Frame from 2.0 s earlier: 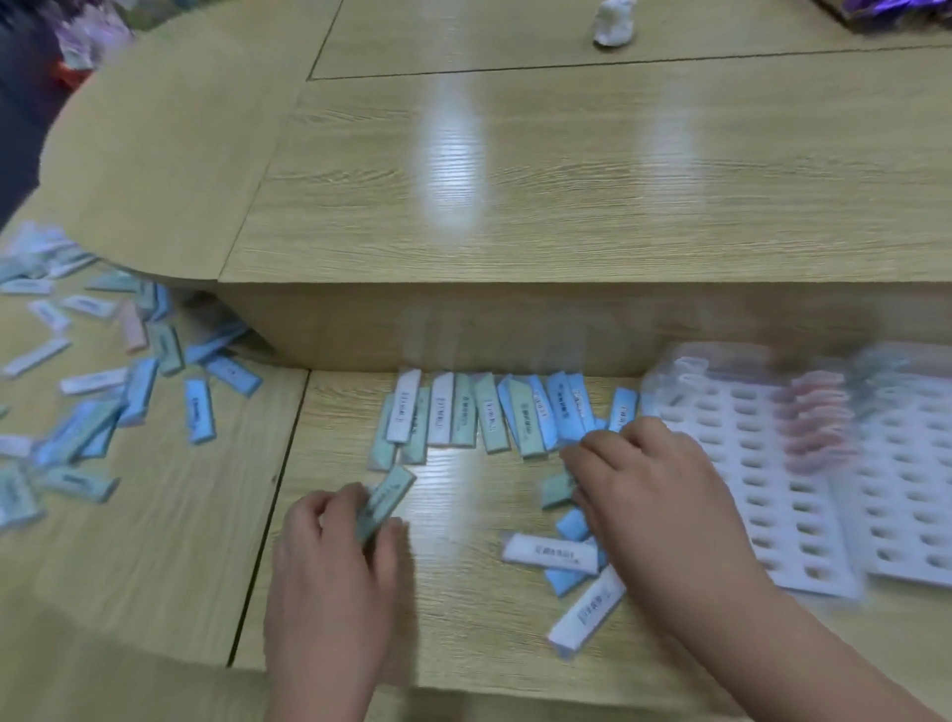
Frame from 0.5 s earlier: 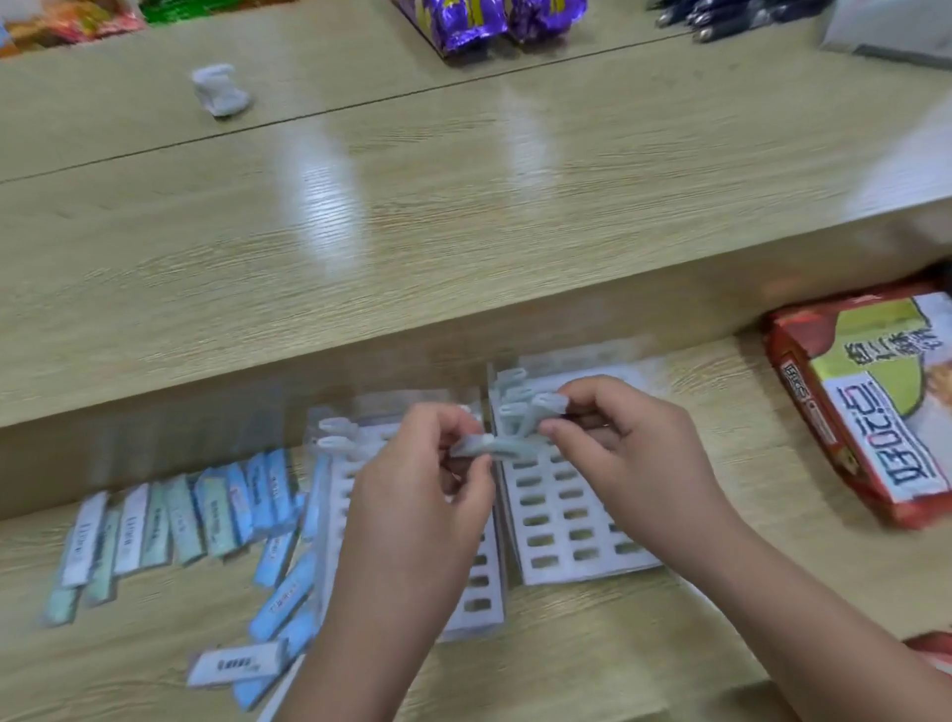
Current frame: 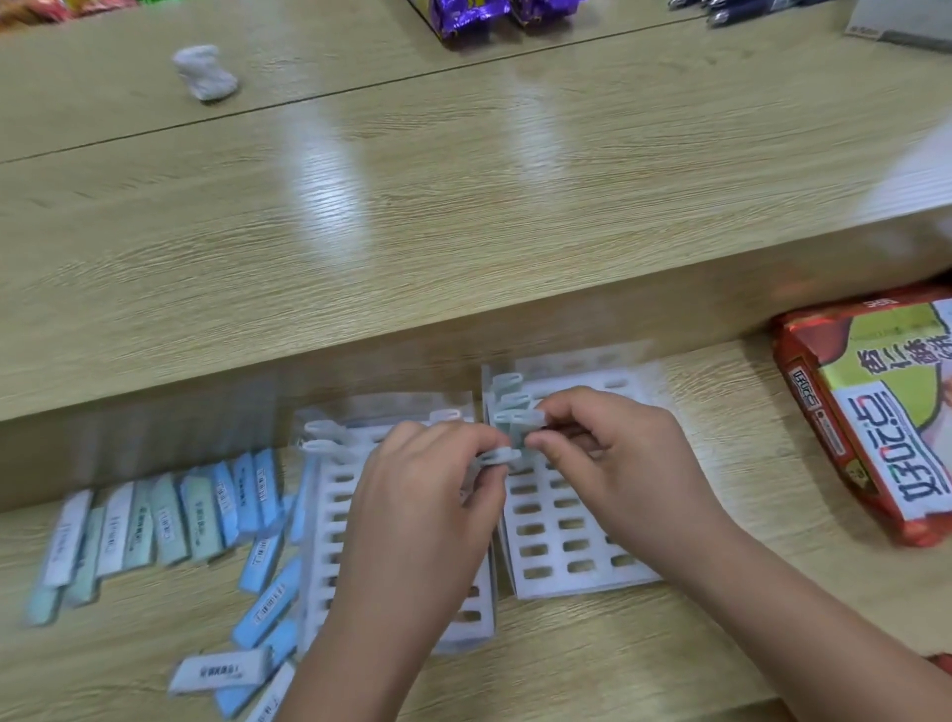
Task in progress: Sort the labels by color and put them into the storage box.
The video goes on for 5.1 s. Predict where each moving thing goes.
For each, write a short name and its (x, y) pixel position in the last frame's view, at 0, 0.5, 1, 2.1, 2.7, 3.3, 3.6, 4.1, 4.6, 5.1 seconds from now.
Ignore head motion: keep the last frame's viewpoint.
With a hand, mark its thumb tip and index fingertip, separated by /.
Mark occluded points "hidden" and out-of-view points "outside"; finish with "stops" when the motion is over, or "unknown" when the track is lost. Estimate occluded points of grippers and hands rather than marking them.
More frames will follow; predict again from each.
green label: (86, 558) (86, 558) (86, 558) (43, 560) (194, 480) (447, 465) (452, 457) (475, 464) (472, 467) (541, 458)
green label: (201, 517) (201, 517) (201, 517) (169, 511) (349, 491) (543, 466) (530, 465) (525, 478) stops
left hand: (505, 477)/(512, 448) (513, 474)/(500, 453) (469, 480)/(461, 452) (47, 565)/(29, 569) (197, 492)/(184, 476) (451, 471)/(456, 464) (450, 462)/(461, 451) (464, 478)/(485, 451) (432, 461)/(441, 445) (417, 449)/(434, 438)
right hand: (530, 435)/(528, 426) (530, 442)/(525, 438) (542, 454)/(534, 441) (160, 512)/(180, 505) (349, 498)/(342, 491) (545, 485)/(539, 473) (534, 478)/(533, 472) (518, 465)/(520, 424) (504, 494)/(511, 475) (542, 470)/(551, 459)

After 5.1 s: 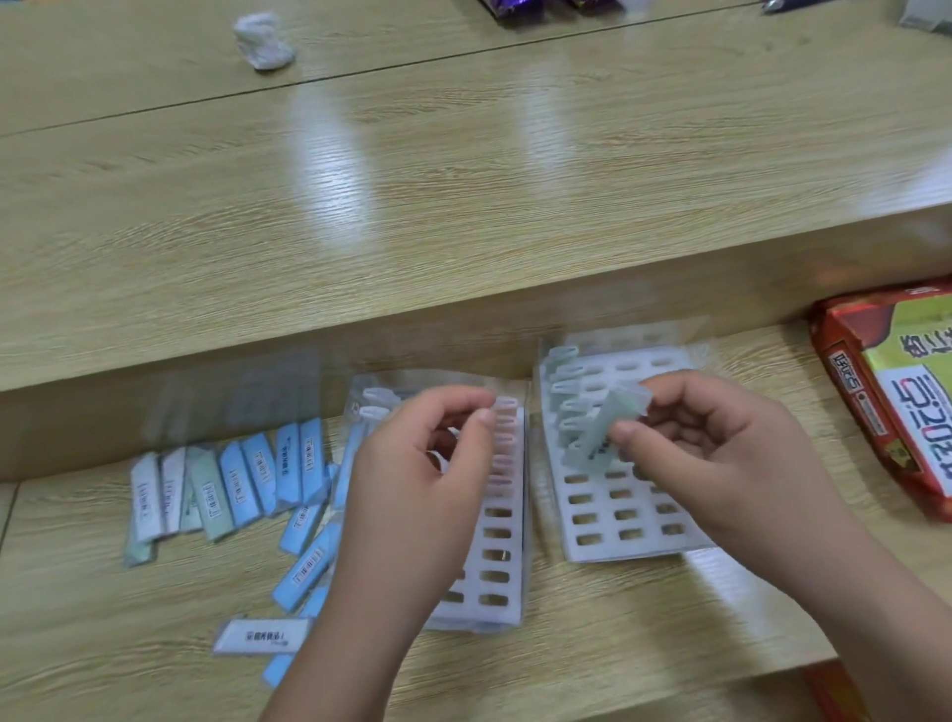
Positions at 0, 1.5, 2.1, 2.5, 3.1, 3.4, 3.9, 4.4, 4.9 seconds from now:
green label: (607, 427) (576, 472) stops
white label: (262, 637) (274, 636) (272, 642) (260, 629) (289, 468) (353, 449) (363, 444) (387, 451) (372, 456)
white label: (307, 683) (307, 683) (292, 696) (307, 678) (403, 421) (383, 415) (399, 421) (397, 427) (371, 435)
left hand: (489, 415)/(507, 405) (240, 634)/(234, 585) (236, 633)/(240, 591) (248, 643)/(245, 615) (294, 475)/(294, 471) (350, 455)/(357, 442) (354, 448)/(367, 436) (377, 462)/(374, 451) (158, 539)/(127, 521)
right hand: (612, 437)/(621, 427) (299, 650)/(299, 596) (322, 702)/(325, 666) (328, 715)/(328, 674) (408, 441)/(390, 443) (392, 432)/(384, 420) (423, 458)/(413, 450) (416, 437)/(410, 437) (323, 648)/(286, 604)

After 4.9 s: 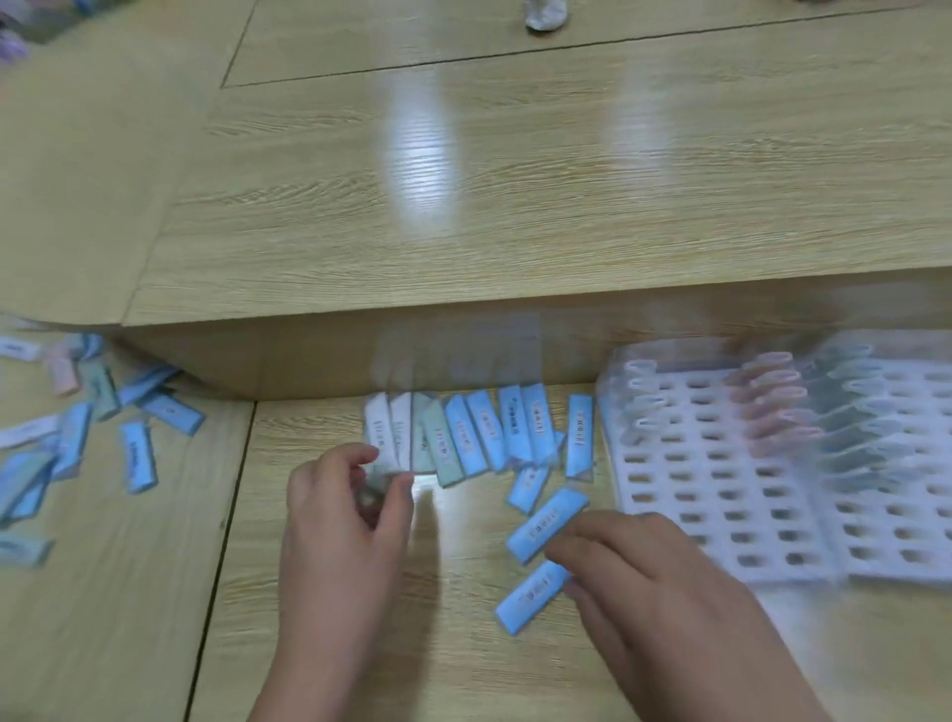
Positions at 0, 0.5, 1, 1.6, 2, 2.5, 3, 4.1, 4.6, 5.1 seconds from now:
white label: (379, 432) (396, 430) (415, 447) (412, 430) (607, 426) (628, 432) (627, 444) (645, 447) stops
blue label: (534, 594) (531, 581) (533, 564) (586, 553) (796, 504) (779, 456) (777, 475) outside outside outside
left hand: (404, 475)/(381, 453) (401, 445)/(370, 447) (434, 460)/(383, 444) (402, 450)/(412, 442) (623, 453)/(628, 458) (625, 448)/(625, 455) (614, 460)/(614, 447) (925, 511)/(910, 486) (835, 521)/(897, 462) (856, 511)/(874, 469)
right hand: (578, 610)/(558, 559) (591, 592)/(578, 577) (566, 605)/(574, 584) (615, 577)/(593, 541) (821, 524)/(829, 492) (803, 453)/(780, 425) (810, 476)/(773, 443) outside outside outside

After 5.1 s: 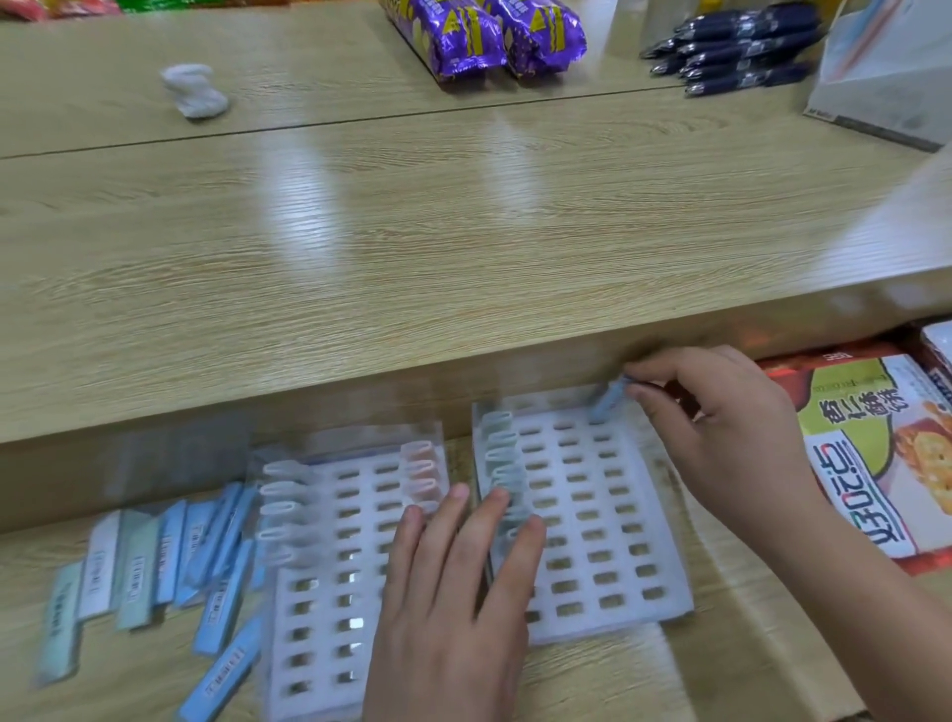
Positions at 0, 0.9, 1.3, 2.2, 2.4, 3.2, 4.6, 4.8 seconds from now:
green label: (61, 621) (61, 621) (65, 594) outside (40, 617) (507, 472) (514, 573) (521, 564)
blue label: (235, 533) (235, 533) (198, 551) (75, 611) (194, 581) (683, 435) (613, 423) (612, 422)
left hand: (493, 585)/(523, 533) (155, 622)/(151, 559) (78, 606)/(31, 586) (0, 621)/outside (54, 598)/(21, 585) (505, 492)/(519, 478) (486, 584)/(497, 552) (497, 575)/(508, 543)
right hand: (638, 389)/(635, 376) (233, 587)/(246, 539) (187, 544)/(214, 501) (92, 607)/(42, 576) (201, 581)/(205, 555) (702, 435)/(719, 409) (658, 458)/(639, 392) (658, 458)/(639, 393)

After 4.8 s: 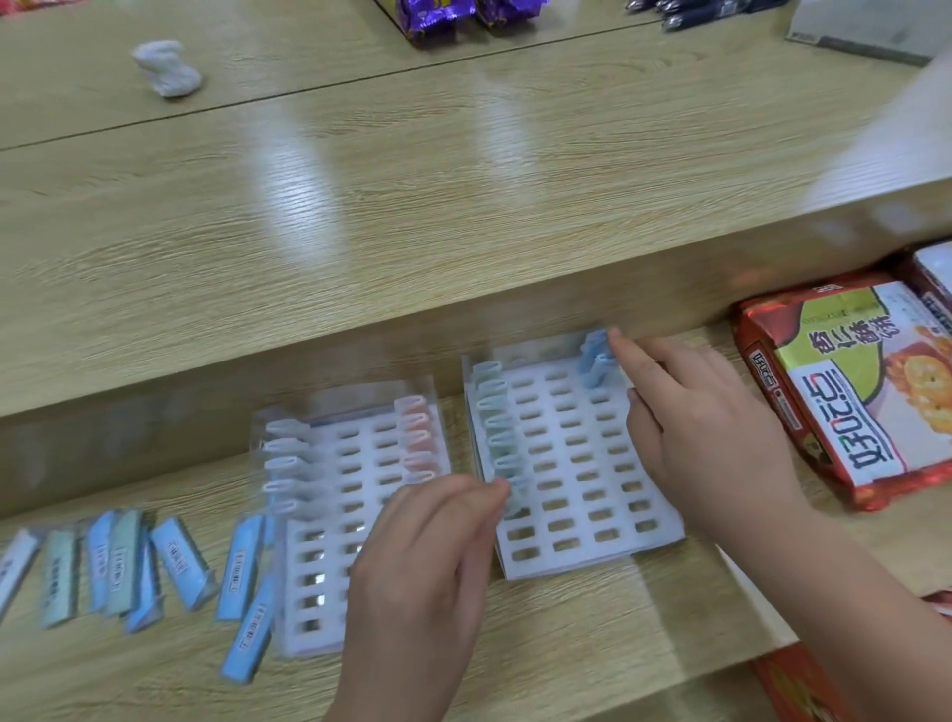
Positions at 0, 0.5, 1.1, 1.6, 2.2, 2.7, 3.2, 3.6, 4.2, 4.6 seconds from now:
green label: (59, 576) (59, 576) (59, 576) (59, 576) (63, 560) (130, 530) (457, 523) (457, 535) (491, 533) (520, 552)
green label: (123, 561) (123, 561) (123, 561) (123, 561) (130, 522) (285, 558) (651, 501) (625, 489) (544, 511) (542, 519)
left hand: (490, 508)/(499, 479) (495, 507)/(507, 478) (467, 528)/(466, 479) (71, 629)/(36, 609) (59, 573)/(57, 573) (117, 562)/(160, 526) (453, 543)/(470, 520) (450, 553)/(465, 536) (501, 561)/(497, 536) (522, 570)/(526, 533)
right hand: (647, 398)/(625, 336) (648, 398)/(625, 337) (607, 414)/(607, 341) (129, 636)/(142, 572) (102, 524)/(127, 515) (301, 575)/(250, 534) (633, 511)/(616, 473) (595, 502)/(589, 475) (541, 531)/(541, 503) (534, 536)/(543, 500)

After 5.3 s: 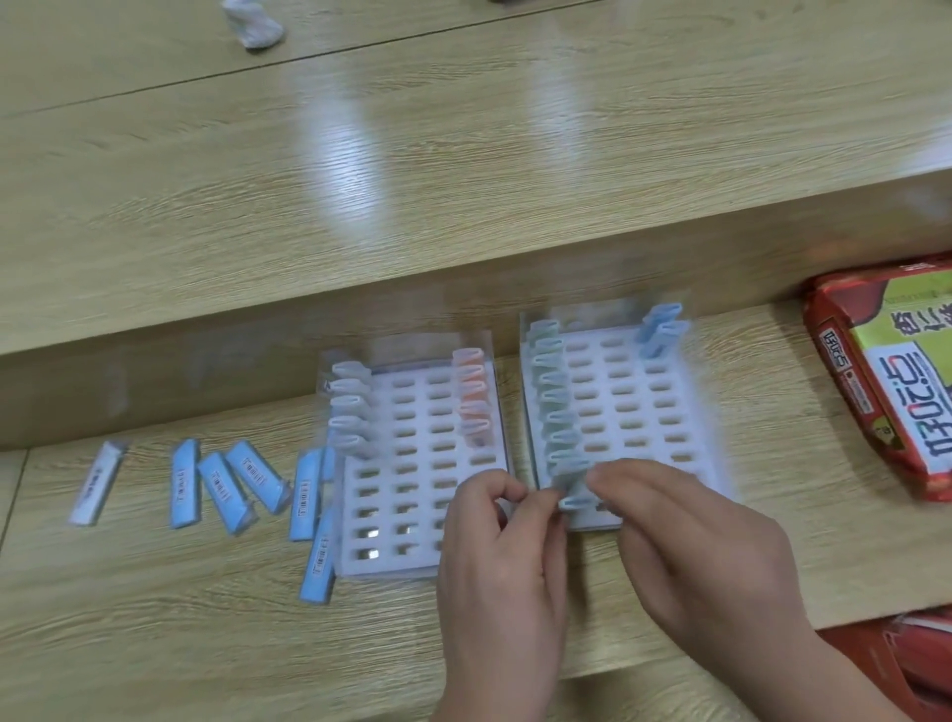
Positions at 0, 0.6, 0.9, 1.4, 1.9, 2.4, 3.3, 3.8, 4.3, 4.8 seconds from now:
blue label: (184, 482) (184, 482) (184, 482) (182, 475) (110, 482) (286, 442) (612, 333) (633, 324) (697, 344) (675, 370)
blue label: (259, 476) (259, 476) (259, 476) (259, 476) (182, 465) (499, 431) (694, 346) (675, 348) stops
left hand: (556, 510)/(559, 492) (389, 572)/(396, 550) (200, 559)/(181, 530) (182, 487)/(160, 478) (114, 482)/(110, 475) (253, 449)/(272, 464) (583, 345)/(598, 326) (600, 340)/(621, 321) (565, 388)/(552, 353) (553, 404)/(544, 365)
right hand: (634, 502)/(588, 474) (624, 523)/(563, 470) (380, 533)/(351, 500) (202, 499)/(245, 456) (143, 475)/(175, 458) (475, 466)/(505, 440) (717, 352)/(718, 329) (705, 341)/(699, 308) (741, 328)/(732, 308) (718, 374)/(692, 359)

